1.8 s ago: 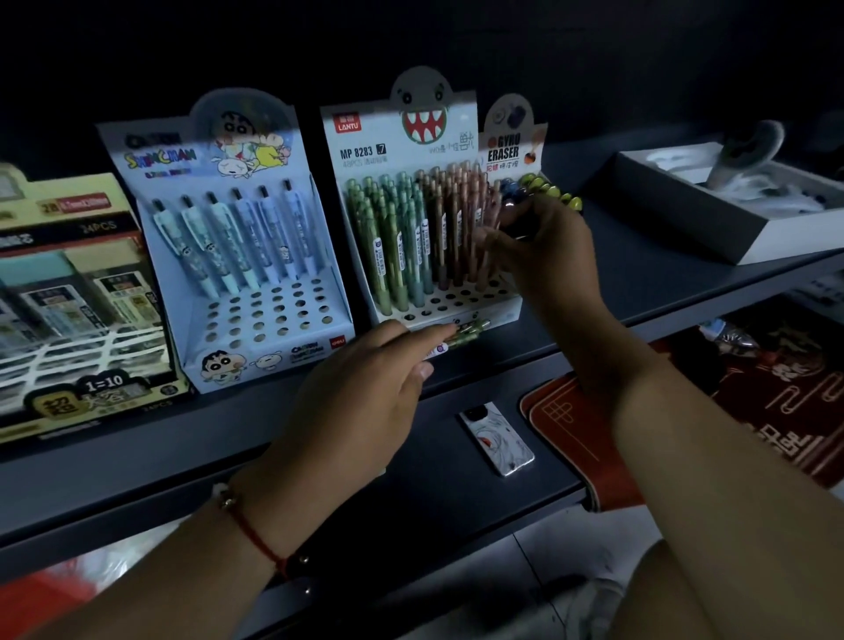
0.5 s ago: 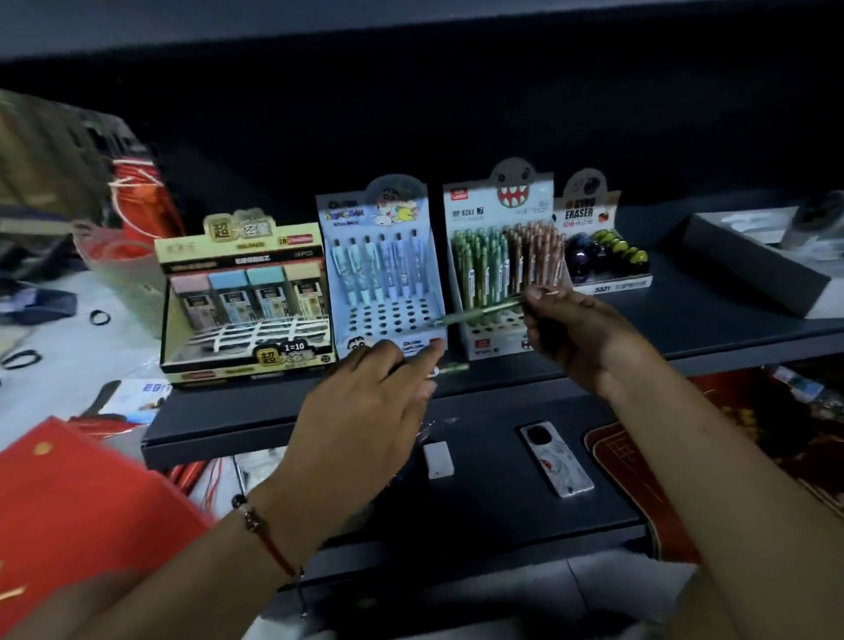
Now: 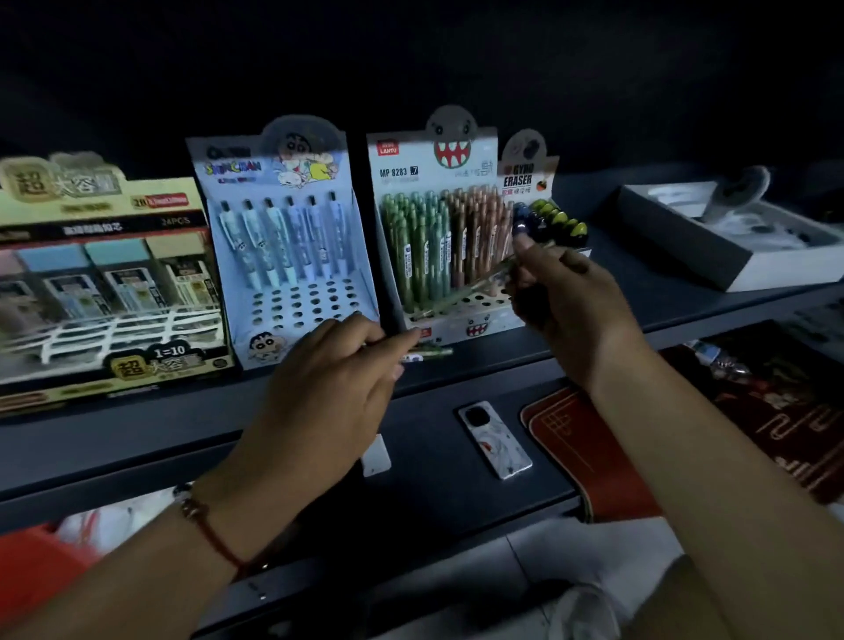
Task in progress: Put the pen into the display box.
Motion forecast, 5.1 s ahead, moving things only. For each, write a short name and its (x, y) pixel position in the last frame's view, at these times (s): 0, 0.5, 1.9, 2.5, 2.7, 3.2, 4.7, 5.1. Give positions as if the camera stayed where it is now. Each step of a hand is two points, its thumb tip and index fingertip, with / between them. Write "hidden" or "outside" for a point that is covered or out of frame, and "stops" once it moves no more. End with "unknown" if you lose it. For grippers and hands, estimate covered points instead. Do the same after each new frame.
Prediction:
green pen: (468, 289) (432, 276) (415, 275) (415, 275) (415, 275) (415, 275) hidden hidden
green pen: (418, 354) (381, 349) (402, 361) (490, 294) (483, 282) (437, 273) hidden hidden
left hand: (391, 366)/(411, 325) (358, 360)/(375, 326) (393, 379)/(403, 337) (443, 426)/(429, 339) (439, 424)/(425, 328) (427, 408)/(416, 332) unknown
right hand: (518, 242)/(536, 267) (434, 247)/(458, 273) (422, 356)/(413, 351) (542, 261)/(542, 260) (519, 250)/(521, 243) (435, 246)/(450, 282) outside outside

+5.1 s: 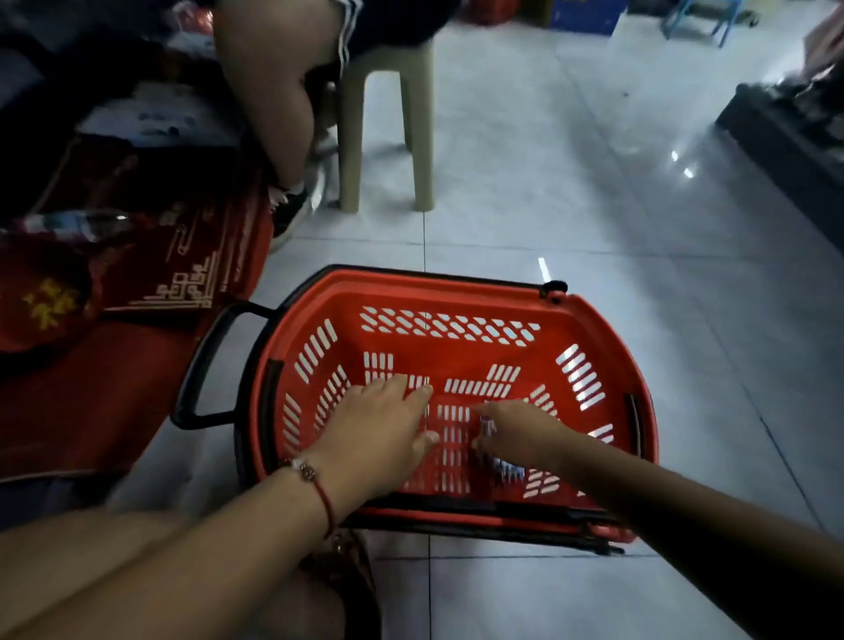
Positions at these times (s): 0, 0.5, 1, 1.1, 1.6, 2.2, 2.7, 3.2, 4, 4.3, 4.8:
periwinkle blue pen: hidden hidden hidden hidden hidden (428, 423) (408, 435) outside hidden hidden hidden
light aqua pen: hidden hidden hidden hidden hidden (415, 423) (266, 341) hidden hidden hidden hidden
light aqua pen: hidden hidden hidden hidden hidden (421, 426) (279, 342) hidden hidden hidden hidden
light aqua pen: hidden hidden hidden hidden hidden (407, 396) (284, 320) hidden hidden hidden hidden
left hand: (444, 427)/(433, 377) (431, 429)/(420, 394) (429, 428)/(420, 398) (430, 431)/(421, 400) (432, 438)/(423, 409) (415, 364)/(425, 395) (295, 338)/(303, 313) unknown
right hand: (478, 440)/(473, 429) (479, 448)/(490, 452) (459, 449)/(488, 440) (458, 446)/(489, 438) (451, 460)/(455, 449) (389, 395)/(378, 411) (355, 387)/(350, 395) outside unknown

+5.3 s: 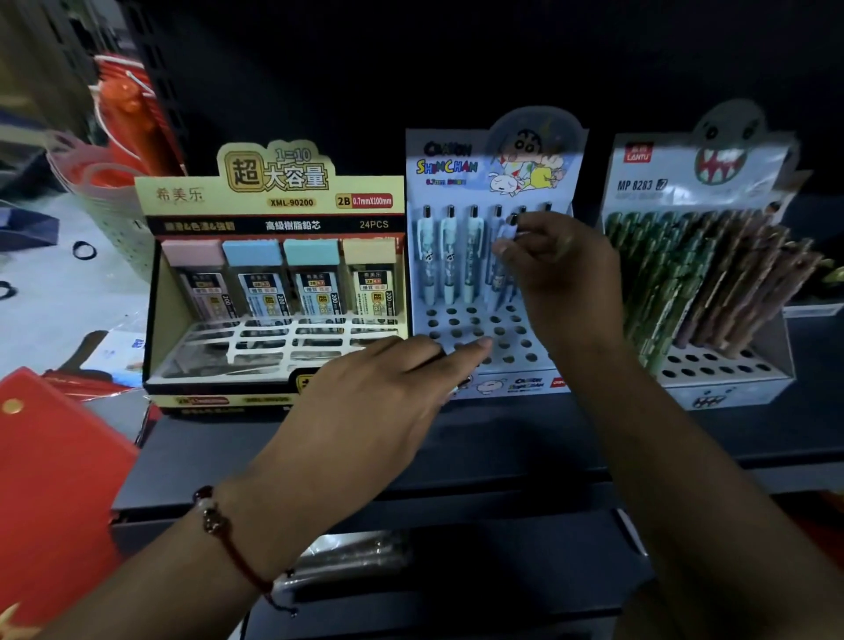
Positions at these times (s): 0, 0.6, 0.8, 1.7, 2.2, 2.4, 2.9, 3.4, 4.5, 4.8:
light aqua pen: hidden (451, 358) (442, 347) (529, 334) (520, 275) (484, 274) (441, 273) (431, 271) (434, 264) (434, 264)
light aqua pen: hidden hidden hidden (449, 359) (436, 361) (418, 364) (410, 364) (398, 362) (485, 378) (514, 345)
light aqua pen: hidden hidden hidden hidden (430, 375) (411, 378) (404, 378) (393, 376) (442, 377) (457, 377)
left hand: (433, 396)/(475, 340) (434, 388)/(459, 312) (447, 366)/(458, 279) (460, 385)/(482, 300) (446, 388)/(454, 289) (429, 392)/(438, 299) (416, 385)/(422, 300) (404, 380)/(409, 301) (461, 393)/(478, 313) (443, 394)/(469, 331)
right hand: (500, 237)/(511, 220) (486, 267)/(486, 255) (455, 328)/(442, 339) (604, 276)/(593, 282) (569, 237)/(572, 240) (518, 236)/(524, 238) (448, 235)/(455, 211) (432, 258)/(438, 241) (512, 347)/(506, 358) (568, 299)/(553, 316)

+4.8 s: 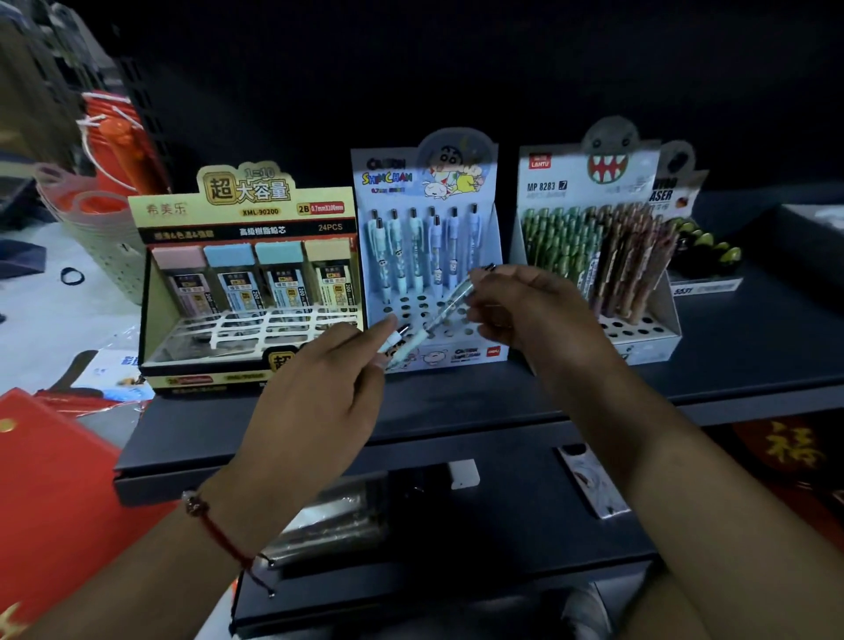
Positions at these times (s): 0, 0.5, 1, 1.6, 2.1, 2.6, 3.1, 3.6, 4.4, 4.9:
light aqua pen: (439, 318) (444, 252) (408, 264) (396, 265) (395, 259) (395, 259) (395, 259) (395, 259) (395, 259) hidden
light aqua pen: (390, 342) (373, 338) (369, 332) (365, 329) (364, 344) (391, 347) (462, 288) (440, 260) (410, 263) hidden
left hand: (379, 354)/(399, 306) (366, 349)/(381, 304) (362, 342)/(376, 298) (358, 336)/(371, 297) (360, 356)/(370, 320) (396, 361)/(398, 311) (413, 386)/(404, 327) (413, 389)/(404, 332) (395, 387)/(387, 325) (631, 490)/(622, 387)
right hand: (475, 278)/(469, 293) (470, 225)/(464, 229) (412, 230)/(423, 217) (394, 251)/(400, 239) (376, 301)/(364, 314) (404, 341)/(412, 341) (492, 259)/(501, 272) (451, 232)/(462, 225) (404, 252)/(420, 231) (659, 481)/(660, 403)

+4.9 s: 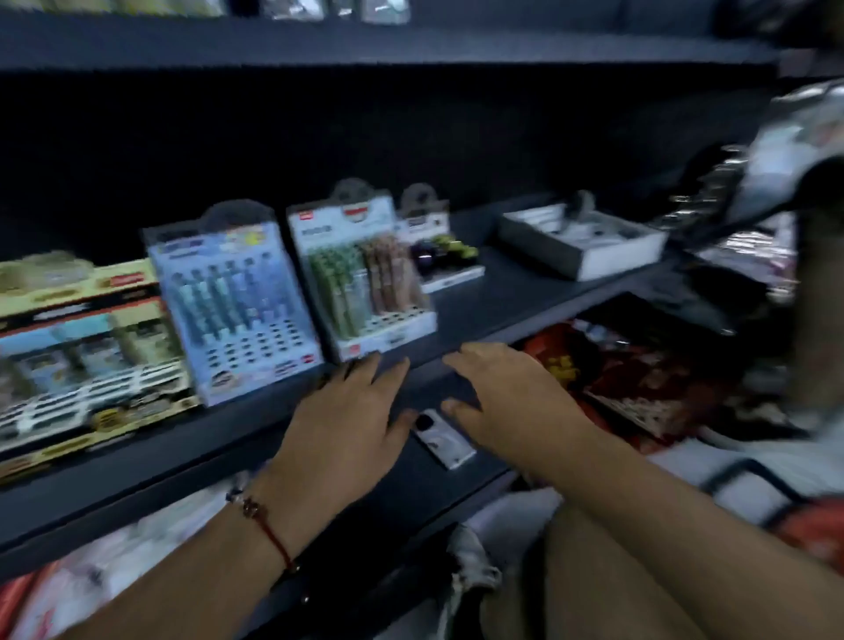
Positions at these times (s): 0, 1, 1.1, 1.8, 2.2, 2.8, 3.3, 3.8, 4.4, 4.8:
light aqua pen: hidden hidden hidden hidden hidden outside outside (747, 442) (351, 319) (287, 274)
periwinkle blue pen: hidden hidden hidden hidden hidden outside outside (590, 413) (357, 380) (247, 365)
left hand: (436, 405)/(426, 343) outside outside outside outside outside outside (570, 437)/(580, 386) (301, 414)/(315, 352) (252, 377)/(263, 330)
right hand: (457, 397)/(457, 351) outside outside outside outside outside outside (716, 431)/(689, 416) (337, 301)/(337, 297) (290, 279)/(285, 279)

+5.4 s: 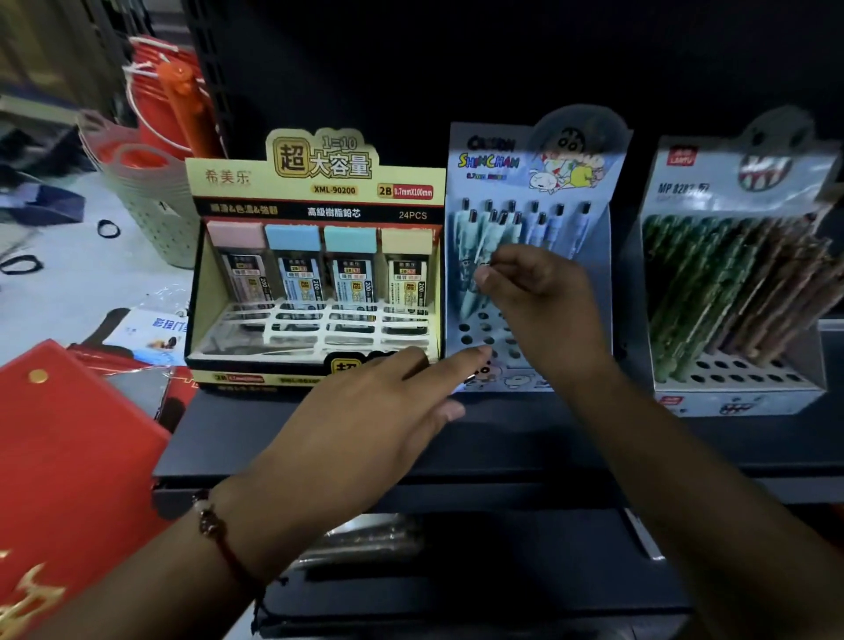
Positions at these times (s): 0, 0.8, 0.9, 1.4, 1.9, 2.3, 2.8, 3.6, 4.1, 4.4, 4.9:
light aqua pen: hidden hidden hidden (466, 463) (527, 405) (552, 297) (521, 269) (486, 268) (473, 264) stops
periwinkle blue pen: (466, 381) (451, 360) (440, 353) (507, 400) (483, 403) (473, 402) (477, 389) (450, 368) (457, 367) (501, 383) (577, 381)
left hand: (457, 400)/(480, 339) (464, 373)/(476, 287) (463, 367)/(467, 278) (539, 421)/(547, 318) (493, 414)/(523, 324) (482, 410)/(508, 319) (480, 397)/(504, 316) (457, 381)/(469, 298) (464, 376)/(476, 292) (507, 402)/(527, 317) (572, 407)/(576, 332)
right hand: (477, 268)/(479, 255) (489, 320)/(473, 316) (476, 353)/(454, 360) (525, 369)/(521, 377) (565, 337)/(567, 342) (588, 256)/(600, 257) (538, 238)/(549, 234) (480, 264)/(492, 252) (490, 320)/(472, 327) (503, 382)/(503, 391) (592, 361)/(584, 355)

